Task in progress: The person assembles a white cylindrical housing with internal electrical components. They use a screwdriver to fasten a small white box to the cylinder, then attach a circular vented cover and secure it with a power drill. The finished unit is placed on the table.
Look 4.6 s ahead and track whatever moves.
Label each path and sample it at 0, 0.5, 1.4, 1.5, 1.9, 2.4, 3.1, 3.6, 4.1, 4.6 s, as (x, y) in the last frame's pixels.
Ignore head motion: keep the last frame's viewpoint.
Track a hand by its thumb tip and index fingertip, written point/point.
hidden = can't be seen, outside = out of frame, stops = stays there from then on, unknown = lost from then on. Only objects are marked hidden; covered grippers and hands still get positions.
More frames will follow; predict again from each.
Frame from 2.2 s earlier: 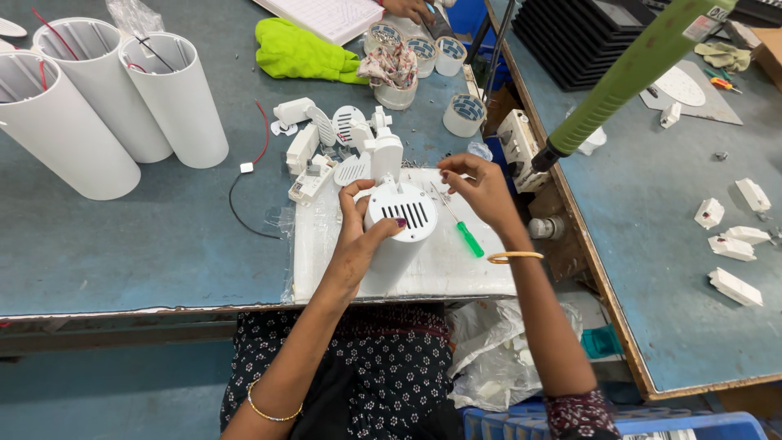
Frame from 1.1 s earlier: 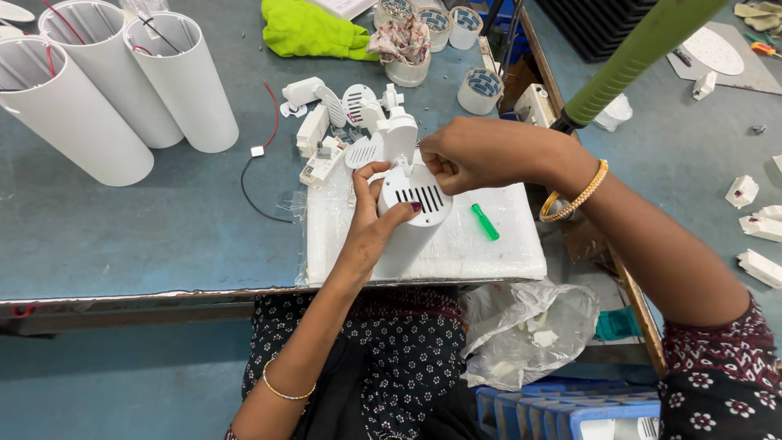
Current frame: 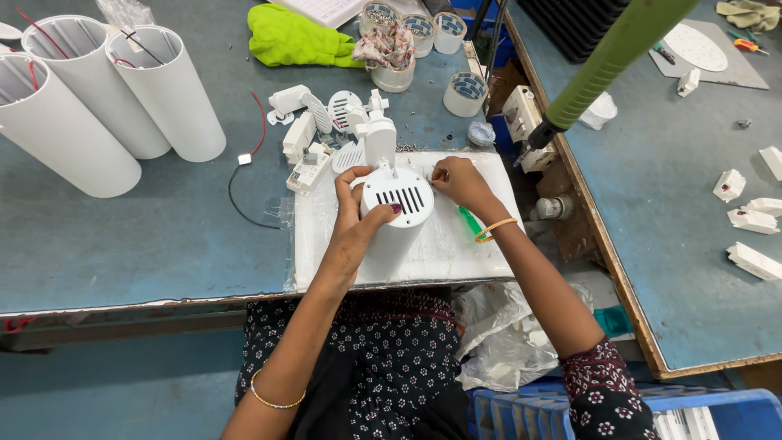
right hand: (436, 183)/(438, 181) (433, 189)/(435, 186) (430, 175)/(428, 166) (422, 180)/(421, 168) (420, 194)/(416, 180) (430, 179)/(425, 173) (423, 173)/(428, 169) (408, 223)/(406, 208) (420, 232)/(409, 217) (435, 193)/(432, 186)

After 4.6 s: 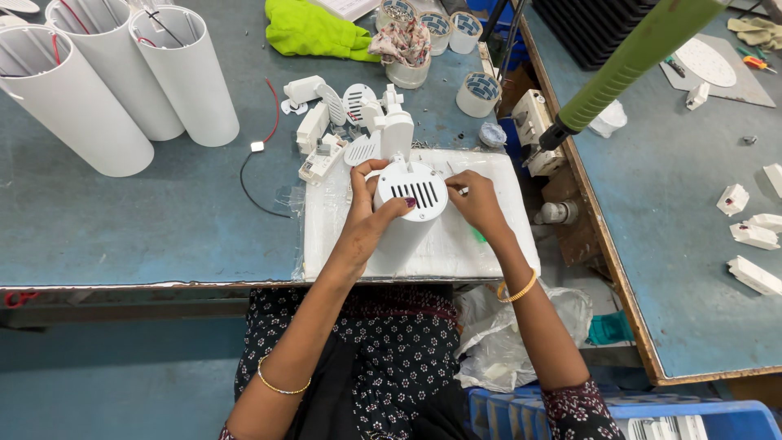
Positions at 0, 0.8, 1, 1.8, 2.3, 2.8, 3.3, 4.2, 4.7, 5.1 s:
green electric screwdriver: (629, 64) (629, 64) (629, 64) (629, 64) (629, 64) (629, 64) (647, 45) outside outside outside
left hand: (407, 204)/(384, 163) (408, 201)/(384, 160) (407, 199)/(383, 161) (409, 197)/(383, 159) (407, 254)/(367, 200) outside outside (369, 192)/(372, 170) stops
right hand: (447, 189)/(445, 182) (455, 153)/(455, 145) (405, 173)/(398, 161) (404, 191)/(387, 173) (404, 191)/(392, 182) (412, 188)/(396, 174) (641, 56)/(621, 40) outside outside outside

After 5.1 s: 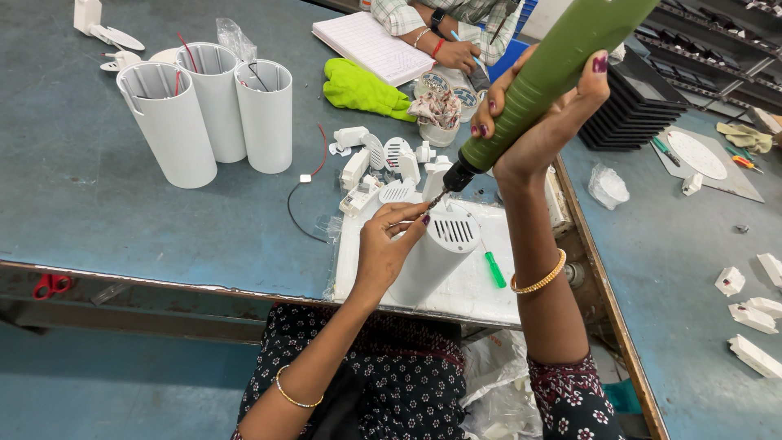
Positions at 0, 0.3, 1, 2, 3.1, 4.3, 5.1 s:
green electric screwdriver: (544, 78) (545, 79) (556, 86) (601, 105) (528, 90) (501, 80) (566, 102)
left hand: (425, 221)/(429, 203) (424, 222)/(427, 203) (427, 224)/(428, 209) (410, 226)/(398, 210) (416, 231)/(423, 173) (441, 237)/(417, 200) (442, 238)/(418, 205)
right hand: (613, 72)/(515, 79) (617, 70)/(516, 78) (631, 89)/(528, 85) (697, 117)/(566, 99) (593, 69)/(500, 76) (548, 63)/(470, 79) (631, 87)/(545, 100)

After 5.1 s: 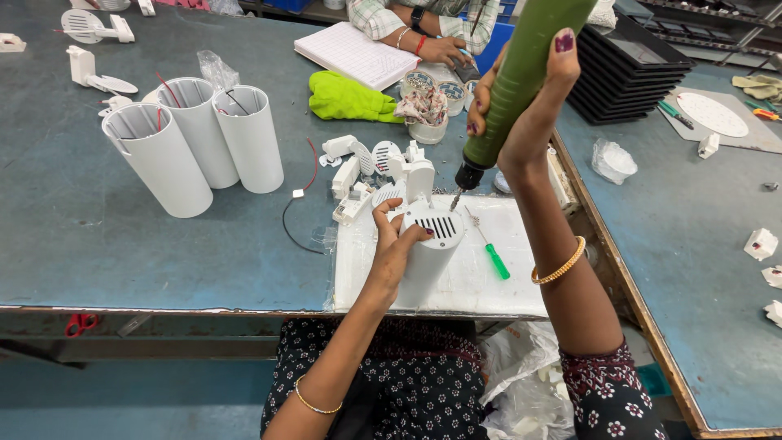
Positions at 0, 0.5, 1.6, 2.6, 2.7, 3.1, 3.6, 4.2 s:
green electric screwdriver: (519, 76) (530, 70) (557, 96) (551, 95) (551, 98) (542, 80) (475, 65) (454, 50)
left hand: (425, 233)/(400, 202) (425, 232)/(401, 201) (425, 233)/(404, 209) (433, 227)/(410, 203) (433, 229)/(411, 205) (431, 233)/(408, 207) (426, 232)/(426, 194) (425, 227)/(409, 178)
right hand: (578, 49)/(501, 77) (591, 57)/(502, 81) (625, 99)/(512, 113) (641, 94)/(514, 131) (630, 106)/(511, 129) (628, 82)/(505, 87) (529, 58)/(444, 80) (515, 35)/(428, 95)

